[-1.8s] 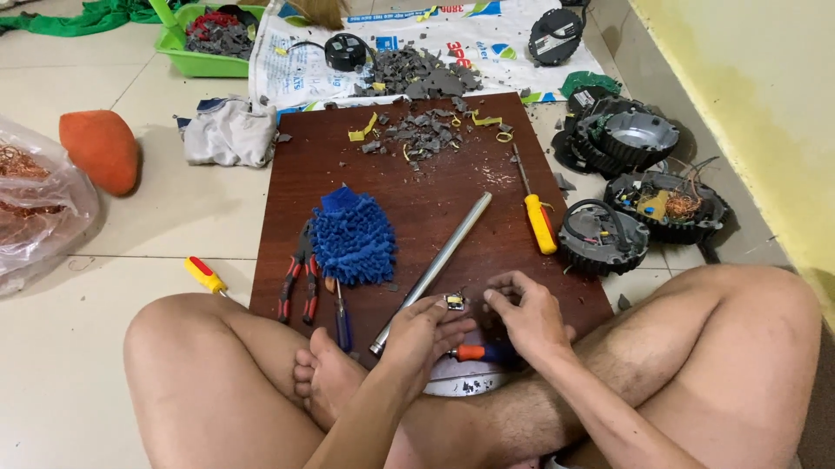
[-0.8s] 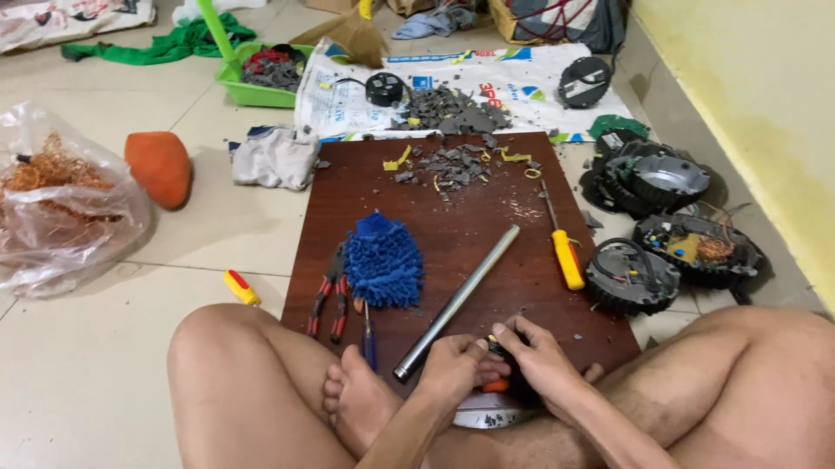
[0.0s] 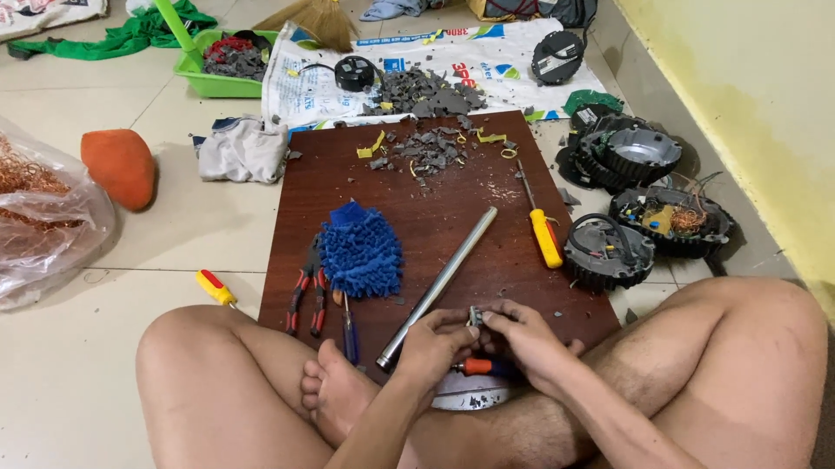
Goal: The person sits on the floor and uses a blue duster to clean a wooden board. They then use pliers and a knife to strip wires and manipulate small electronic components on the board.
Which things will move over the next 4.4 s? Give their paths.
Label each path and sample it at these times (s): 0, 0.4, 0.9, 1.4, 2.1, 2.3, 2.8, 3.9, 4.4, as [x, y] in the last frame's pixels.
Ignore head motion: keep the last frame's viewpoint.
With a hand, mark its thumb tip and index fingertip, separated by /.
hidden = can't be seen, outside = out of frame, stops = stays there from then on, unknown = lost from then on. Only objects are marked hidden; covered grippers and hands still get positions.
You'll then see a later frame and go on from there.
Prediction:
small transformer with yellow tape: [475, 317] [474, 308] [473, 315] [488, 308] [495, 292] [499, 291] [517, 281] [498, 284] [506, 282]
silver metal tube: [438, 287] [438, 287] [438, 287] [438, 287] [438, 287] [436, 280] [434, 255] stops
orange and blue screwdriver: [476, 366] [476, 366] [476, 366] [476, 366] [476, 366] [476, 366] [485, 355] [416, 285] [416, 285]
red and black pliers: [311, 284] [311, 284] [311, 284] [311, 284] [311, 284] [311, 284] [311, 284] [319, 247] [466, 306]
left hand: [471, 334]/[467, 318] [465, 323]/[470, 319] [465, 327]/[468, 331] [437, 306]/[433, 311] [441, 327]/[430, 322] [428, 330]/[416, 311] [477, 379]/[466, 345] [318, 276]/[306, 276] [446, 329]/[439, 297]
right hand: [488, 318]/[475, 313] [490, 310]/[479, 310] [480, 311]/[470, 313] [492, 304]/[476, 295] [508, 295]/[501, 291] [510, 285]/[512, 288] [527, 277]/[521, 282] [512, 281]/[517, 282] [521, 287]/[516, 278]

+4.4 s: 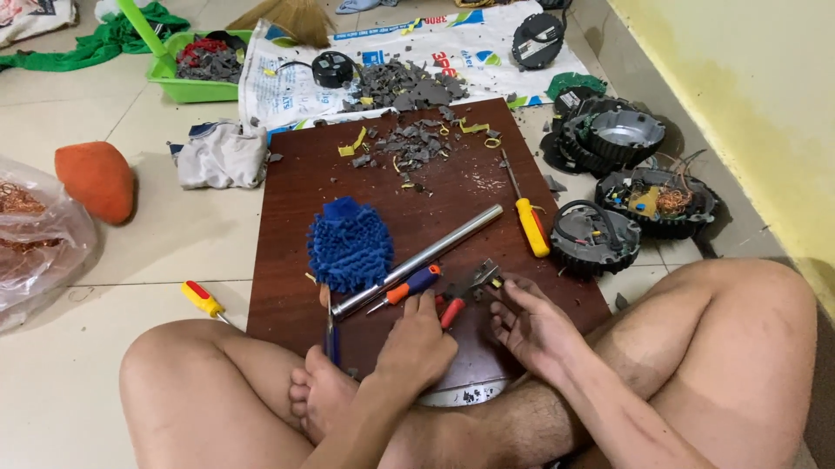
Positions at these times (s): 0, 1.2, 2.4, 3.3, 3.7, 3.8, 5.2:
small transformer with yellow tape: [496, 281] [479, 280] [490, 278] [489, 291] [479, 295] [482, 298] [500, 292]
red and black pliers: [451, 310] [454, 317] [460, 316] [436, 315] [418, 314] [420, 325] [431, 323]
left hand: [438, 333]/[430, 300] [453, 330]/[434, 320] [456, 340]/[455, 352] [432, 338]/[420, 326] [417, 329]/[401, 305] [432, 329]/[411, 301] [419, 333]/[408, 322]
right hand: [511, 286]/[506, 277] [498, 301]/[486, 286] [519, 287]/[507, 282] [498, 295]/[495, 294] [495, 301]/[488, 293] [491, 306]/[485, 300] [510, 298]/[504, 286]

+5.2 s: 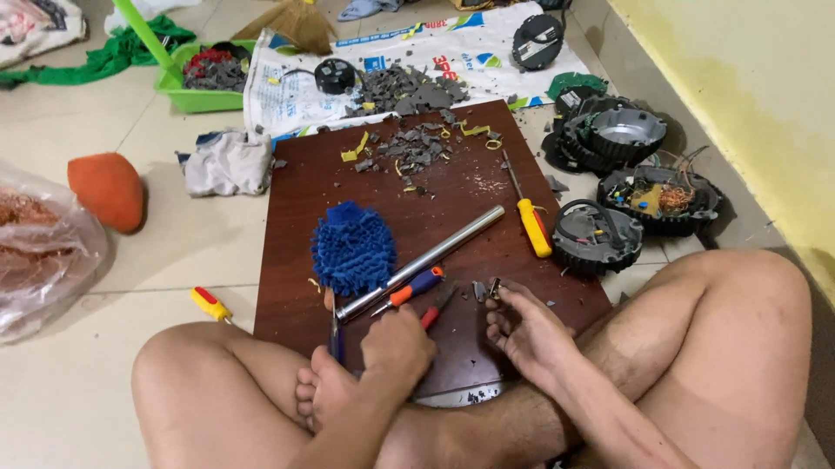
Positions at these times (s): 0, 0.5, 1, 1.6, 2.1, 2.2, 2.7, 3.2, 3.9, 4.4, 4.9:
small transformer with yellow tape: [496, 288] [491, 287] [489, 284] [464, 255] [467, 260] [466, 262] [450, 264] [482, 276] [492, 271] [490, 284] [503, 272]
red and black pliers: [428, 319] [443, 299] [449, 318] [453, 291] [459, 295] [459, 297] [434, 315] [457, 316] [469, 307] [467, 335] [446, 296]
left hand: [418, 330]/[407, 320] [432, 319]/[429, 297] [436, 335]/[431, 310] [459, 307]/[448, 309] [461, 317]/[457, 319] [463, 316]/[458, 320] [450, 326]/[452, 327] [462, 337]/[450, 338] [472, 315]/[452, 325] [484, 343]/[485, 348] [445, 314]/[445, 273]
right hand: [506, 293]/[500, 282] [499, 292]/[490, 286] [487, 292]/[490, 284] [444, 370]/[429, 353] [440, 350]/[435, 357] [441, 350]/[439, 350] [493, 290]/[500, 293] [480, 276]/[481, 286] [489, 266]/[492, 286] [496, 276]/[494, 295] [510, 267]/[499, 283]

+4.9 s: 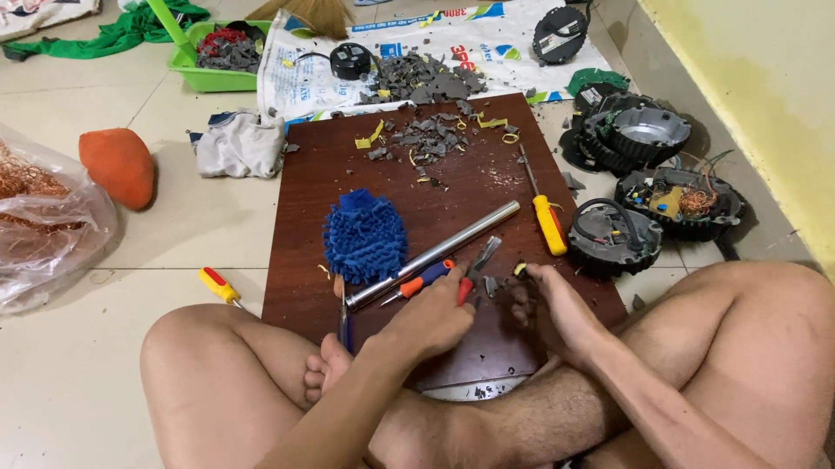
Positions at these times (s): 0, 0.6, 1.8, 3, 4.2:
small transformer with yellow tape: [521, 270] [511, 280] [511, 274] [468, 264] hidden
red and black pliers: [463, 292] [467, 309] [473, 304] [455, 294] [472, 309]
left hand: [462, 310]/[461, 268] [456, 326]/[462, 271] [473, 328]/[474, 303] [464, 311]/[459, 303] [489, 312]/[477, 320]
right hand: [528, 265]/[515, 280] [499, 294]/[506, 291] [520, 266]/[509, 281] [485, 301]/[469, 317] [456, 345]/[446, 346]

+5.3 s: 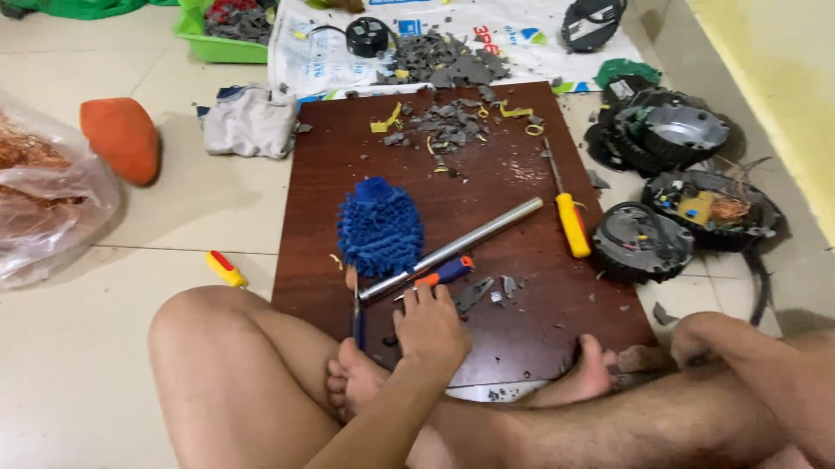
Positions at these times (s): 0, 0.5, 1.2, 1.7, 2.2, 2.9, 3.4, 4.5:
left hand: [457, 327]/[439, 301] [487, 319]/[476, 291] [516, 354]/[511, 339] [607, 318]/[601, 309] [587, 355]/[572, 349] [485, 332]/[471, 325] [475, 331]/[477, 323] [477, 328]/[474, 325]
right hand: [644, 345]/[651, 340] [730, 332]/[732, 340] [716, 270]/[724, 267] [783, 414]/[804, 402] outside [490, 342]/[486, 316] [490, 331]/[487, 314] [488, 326]/[489, 305]

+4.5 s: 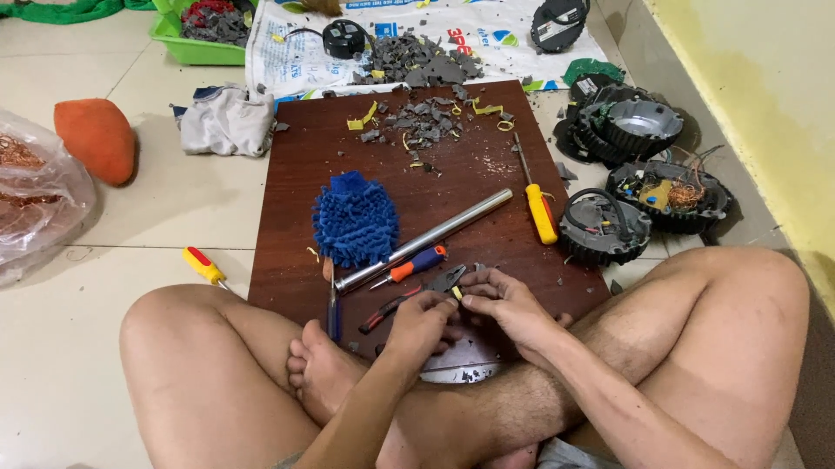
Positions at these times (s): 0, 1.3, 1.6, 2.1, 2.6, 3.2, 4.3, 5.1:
small transformer with yellow tape: [457, 294] [485, 274] [488, 275] [508, 270] [509, 275] [492, 280] [491, 284] [483, 284]
knife with wooden handle: [327, 267] [327, 267] [323, 257] [315, 237] [472, 298] [456, 351] [455, 357] [454, 360]
left hand: [452, 304]/[451, 303] [399, 293]/[392, 290] [330, 262]/[318, 260] [314, 244]/[330, 258] [446, 310]/[469, 310] [454, 335]/[470, 321] [469, 322]/[485, 347] [463, 322]/[475, 350]
right hand: [463, 300]/[463, 283] [489, 278]/[488, 264] [491, 278]/[490, 265] [523, 270]/[512, 254] [525, 279]/[515, 276] [505, 286]/[496, 269] [504, 290]/[497, 275] [499, 289]/[488, 279]

